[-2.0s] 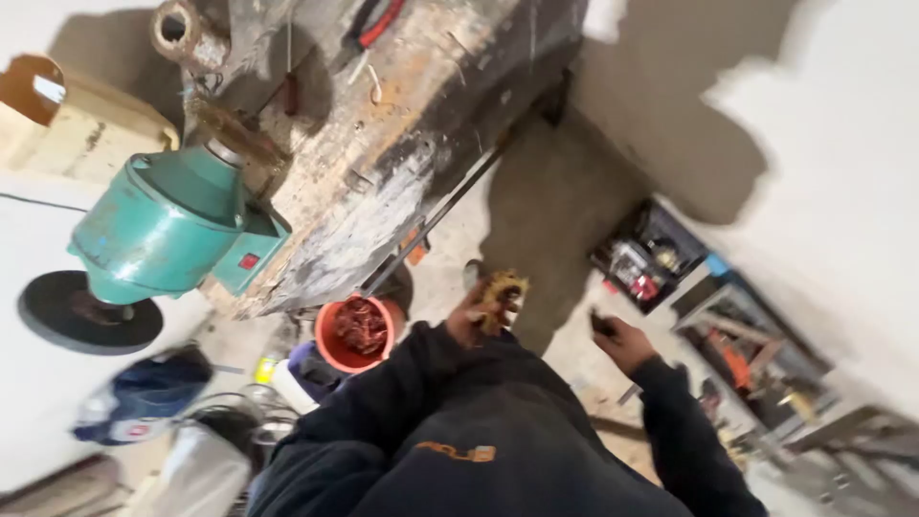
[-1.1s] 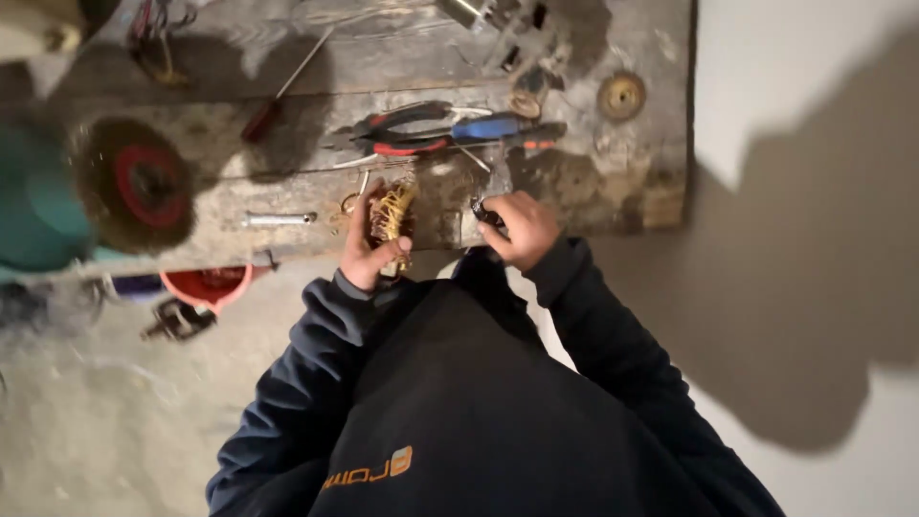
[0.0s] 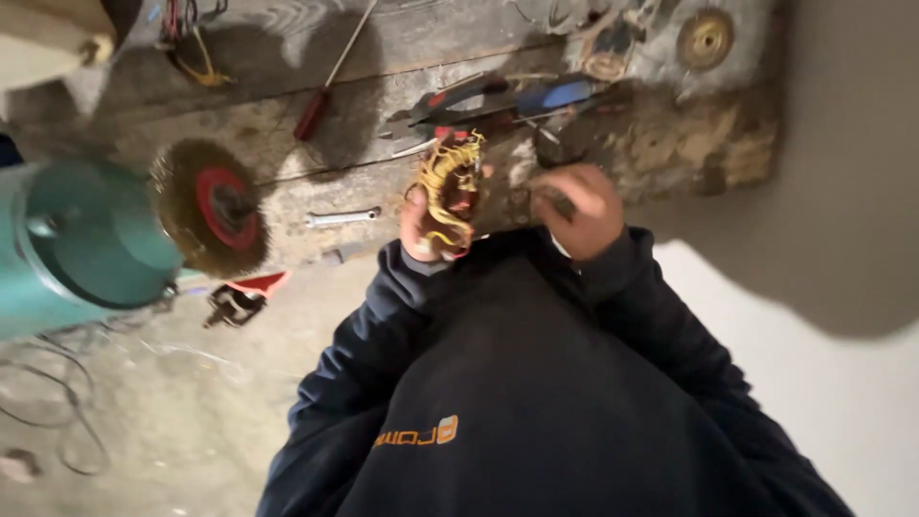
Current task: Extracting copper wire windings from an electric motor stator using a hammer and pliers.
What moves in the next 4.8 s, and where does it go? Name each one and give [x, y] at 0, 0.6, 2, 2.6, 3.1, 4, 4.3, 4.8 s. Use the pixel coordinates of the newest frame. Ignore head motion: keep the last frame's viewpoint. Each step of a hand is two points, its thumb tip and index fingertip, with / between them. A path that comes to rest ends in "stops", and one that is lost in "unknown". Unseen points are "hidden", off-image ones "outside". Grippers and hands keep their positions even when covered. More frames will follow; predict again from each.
copper coil with yellow binding: [452, 190] [456, 183] [381, 148] [379, 158] stops
small bright copper wire bundle: hidden hidden [517, 153] [501, 212] [486, 205] [504, 193] [501, 202] [499, 228]
left hand: [412, 189]/[450, 148] [457, 208]/[424, 156] [403, 161]/[357, 127] [495, 225]/[473, 222] [474, 220]/[472, 217] [492, 212]/[482, 205] [498, 213]/[496, 207] [476, 227]/[493, 242]
right hand: [538, 200]/[538, 181] [480, 204]/[486, 198] [556, 162]/[551, 161] [523, 202]/[520, 197] [538, 200]/[535, 193] [497, 207]/[504, 172] [504, 205]/[514, 186] [523, 236]/[524, 219]

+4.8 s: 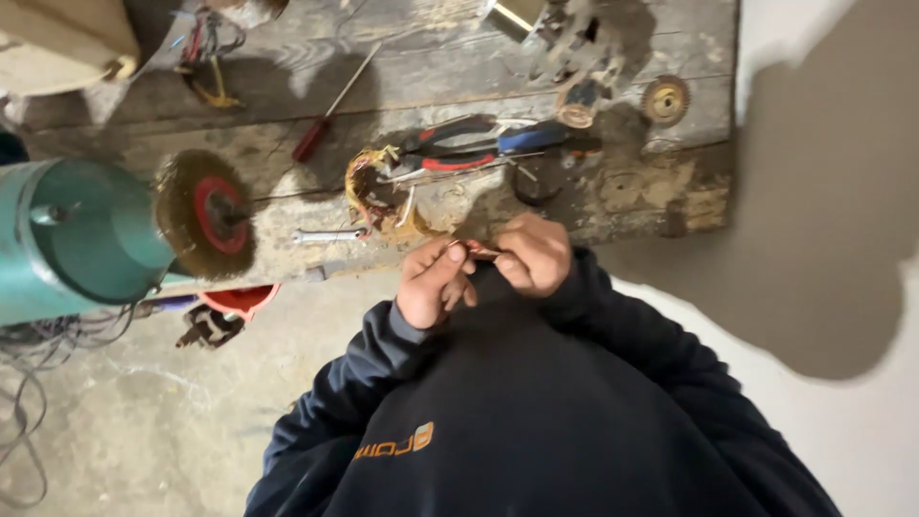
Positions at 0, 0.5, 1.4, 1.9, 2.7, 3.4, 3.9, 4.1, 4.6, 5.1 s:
dark curved wire bundle: [534, 194] [534, 194] [534, 194] [534, 189] [481, 219] [461, 264] [425, 277] [412, 277] [421, 272] [420, 247]
small bright copper wire bundle: [475, 250] [388, 207] [467, 300] [475, 246] [458, 213] [440, 238] [422, 250] [416, 244] [411, 243] [391, 215]
left hand: [455, 249]/[470, 264] [357, 220]/[383, 233] [463, 282]/[490, 295] [476, 268]/[483, 251] [467, 222]/[480, 218] [452, 248]/[467, 251] [440, 252]/[444, 267] [431, 245]/[444, 260] [432, 239]/[449, 261] [406, 224]/[428, 218]
right hand: [496, 257]/[498, 242] [497, 216]/[501, 193] [472, 278]/[480, 273] [536, 210]/[541, 186] [487, 241]/[494, 227] [468, 238]/[467, 221] [451, 265]/[451, 247] [444, 265]/[448, 250] [458, 274]/[458, 271] [437, 268]/[445, 245]

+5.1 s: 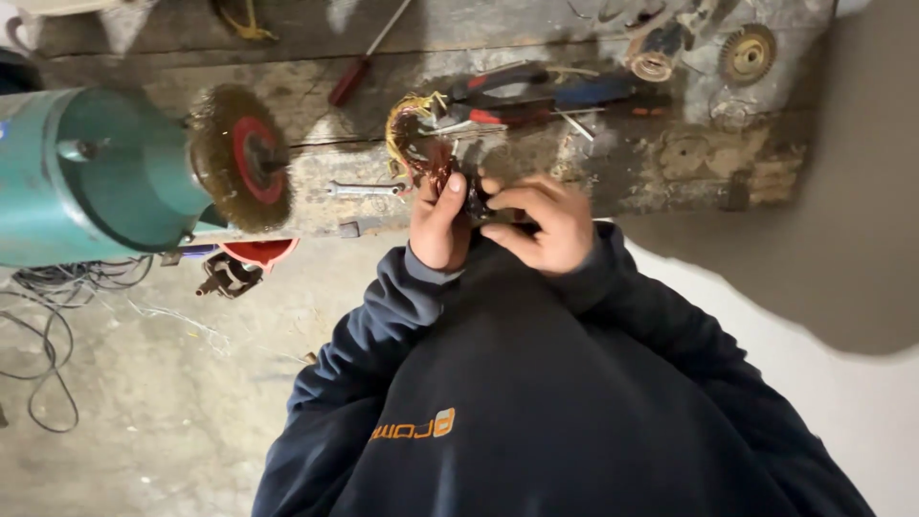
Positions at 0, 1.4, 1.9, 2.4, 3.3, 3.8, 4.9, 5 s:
copper coil with yellow binding: [412, 132] [412, 132] [412, 132] [412, 132] [409, 123] [479, 111] [482, 256] [484, 266]
dark curved wire bundle: [478, 203] [393, 269] hidden hidden hidden hidden hidden hidden
small bright copper wire bundle: [438, 165] [393, 249] [218, 278] hidden hidden hidden hidden hidden
left hand: [454, 175]/[478, 170] [406, 275]/[410, 247] [228, 279]/[211, 278] [334, 258]/[329, 253] [402, 131]/[362, 99] [464, 130]/[451, 101] [498, 273]/[495, 224] [497, 282]/[498, 241]
right hand: [486, 226]/[498, 201] [488, 225]/[490, 204] [456, 240]/[454, 230] [486, 221]/[491, 207] [539, 229]/[527, 210] [556, 143]/[557, 99] [507, 261]/[520, 249] [512, 276]/[523, 264]

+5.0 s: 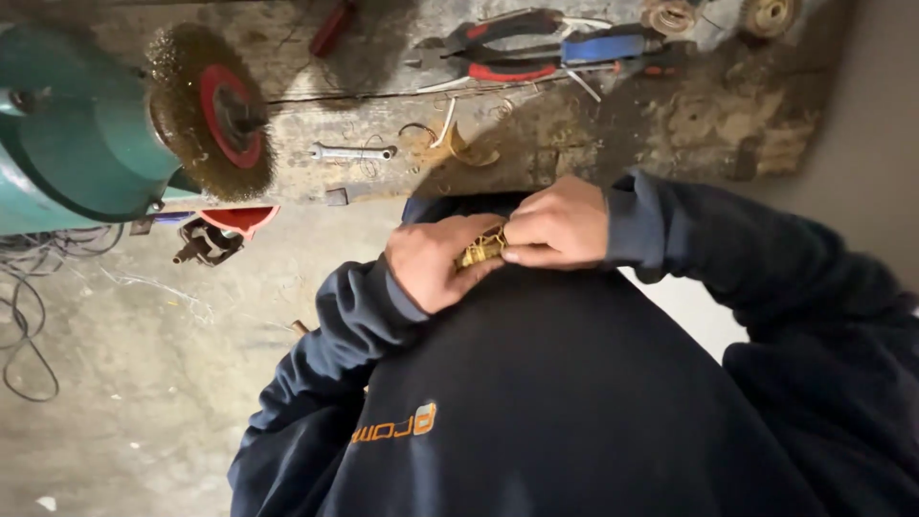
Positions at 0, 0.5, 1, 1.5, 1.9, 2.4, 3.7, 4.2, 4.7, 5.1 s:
copper coil with yellow binding: [482, 248] [391, 240] [435, 205] [426, 248] [441, 257] [473, 223] [338, 363] [300, 345] [425, 222] [506, 203]
left hand: [498, 267]/[499, 223] [405, 248]/[398, 205] [447, 219]/[444, 160] [433, 254]/[416, 215] [452, 267]/[429, 227] [490, 238]/[471, 162] [330, 381]/[319, 347] [302, 364]/[283, 331] [424, 250]/[410, 154] [506, 228]/[501, 137]
right hand: [512, 260]/[524, 247] [660, 165]/[679, 167] [538, 156]/[533, 138] [531, 165]/[552, 189] [523, 155]/[530, 87] [505, 220]/[502, 188] [329, 273]/[338, 272] [351, 281]/[350, 278] [455, 222]/[446, 197] [526, 209]/[533, 175]

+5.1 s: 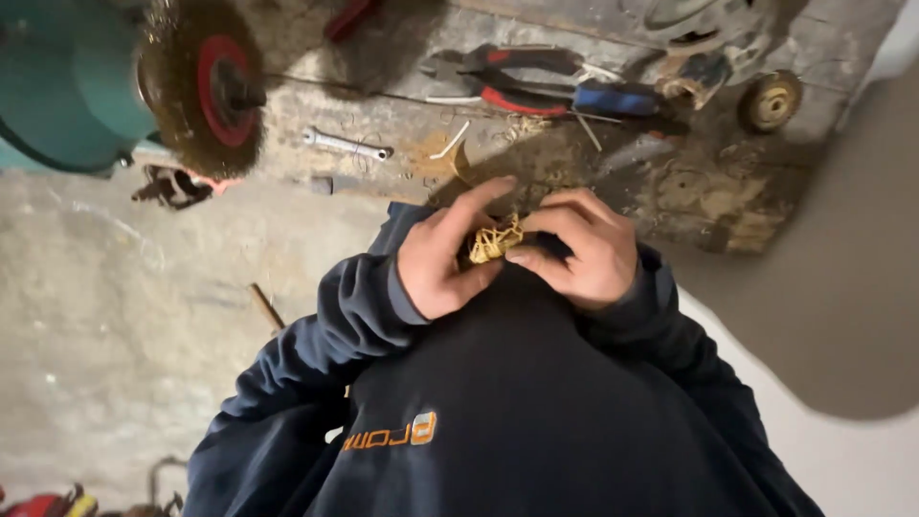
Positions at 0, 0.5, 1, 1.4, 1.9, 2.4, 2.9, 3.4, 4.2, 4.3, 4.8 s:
copper coil with yellow binding: [492, 241] [500, 235] [458, 227] [482, 229] [487, 221] [477, 229] [462, 221] [482, 229] [505, 247] [509, 244] [472, 225]
left hand: [488, 267]/[501, 181] [501, 251]/[497, 179] [469, 244]/[463, 187] [492, 259]/[484, 175] [497, 245]/[497, 168] [486, 229]/[478, 186] [460, 255]/[448, 178] [505, 268]/[490, 189] [518, 278]/[511, 216] [517, 288]/[514, 210] [504, 284]/[442, 138]
right hand: [511, 253]/[524, 223] [512, 241]/[524, 228] [587, 219]/[602, 214] [529, 215]/[538, 201] [499, 247]/[505, 233] [562, 302]/[576, 286] [562, 186]/[573, 170] [511, 245]/[500, 221] [533, 267]/[531, 255] [532, 266]/[533, 254] [507, 230]/[516, 225]

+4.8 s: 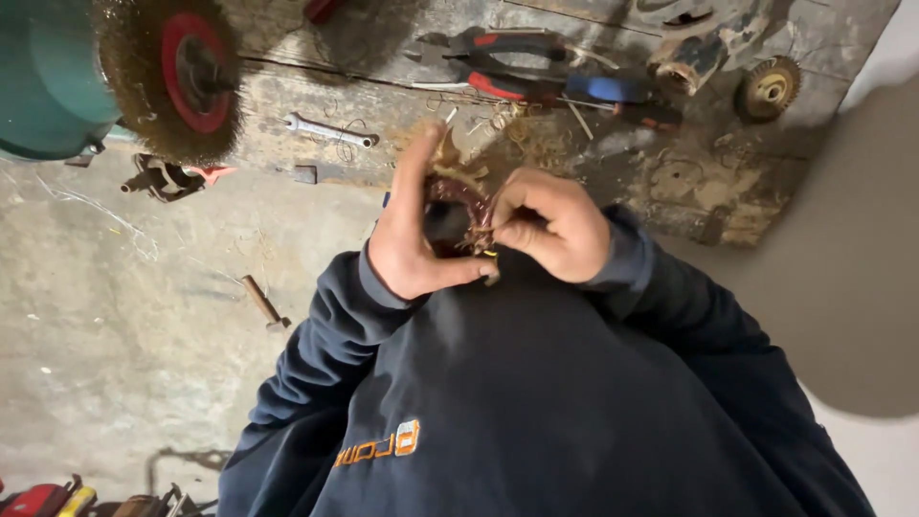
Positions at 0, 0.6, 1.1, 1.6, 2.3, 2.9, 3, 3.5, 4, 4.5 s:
copper coil with yellow binding: [462, 215] [432, 213] [438, 207] [467, 198] [468, 224] [490, 242] [503, 253] [499, 240] [504, 235] [490, 235]
red and black cutting pliers: [495, 63] [482, 57] [619, 76] [592, 192] [548, 229] [560, 252] [568, 259] [563, 245] [594, 211] [568, 243]
left hand: [494, 277]/[429, 123] [454, 257]/[422, 167] [466, 256]/[423, 165] [487, 247]/[458, 156] [485, 265]/[445, 140] [498, 269]/[480, 190] [505, 277]/[491, 210] [511, 268]/[490, 207] [505, 260]/[490, 191] [499, 257]/[477, 193]
right hand: [499, 221]/[509, 215] [474, 78]/[487, 22] [625, 85]/[592, 60] [614, 194]/[598, 124] [561, 244]/[544, 196] [563, 269]/[549, 228] [570, 274]/[556, 235] [570, 273]/[549, 227] [634, 209]/[608, 147] [571, 265]/[555, 223]

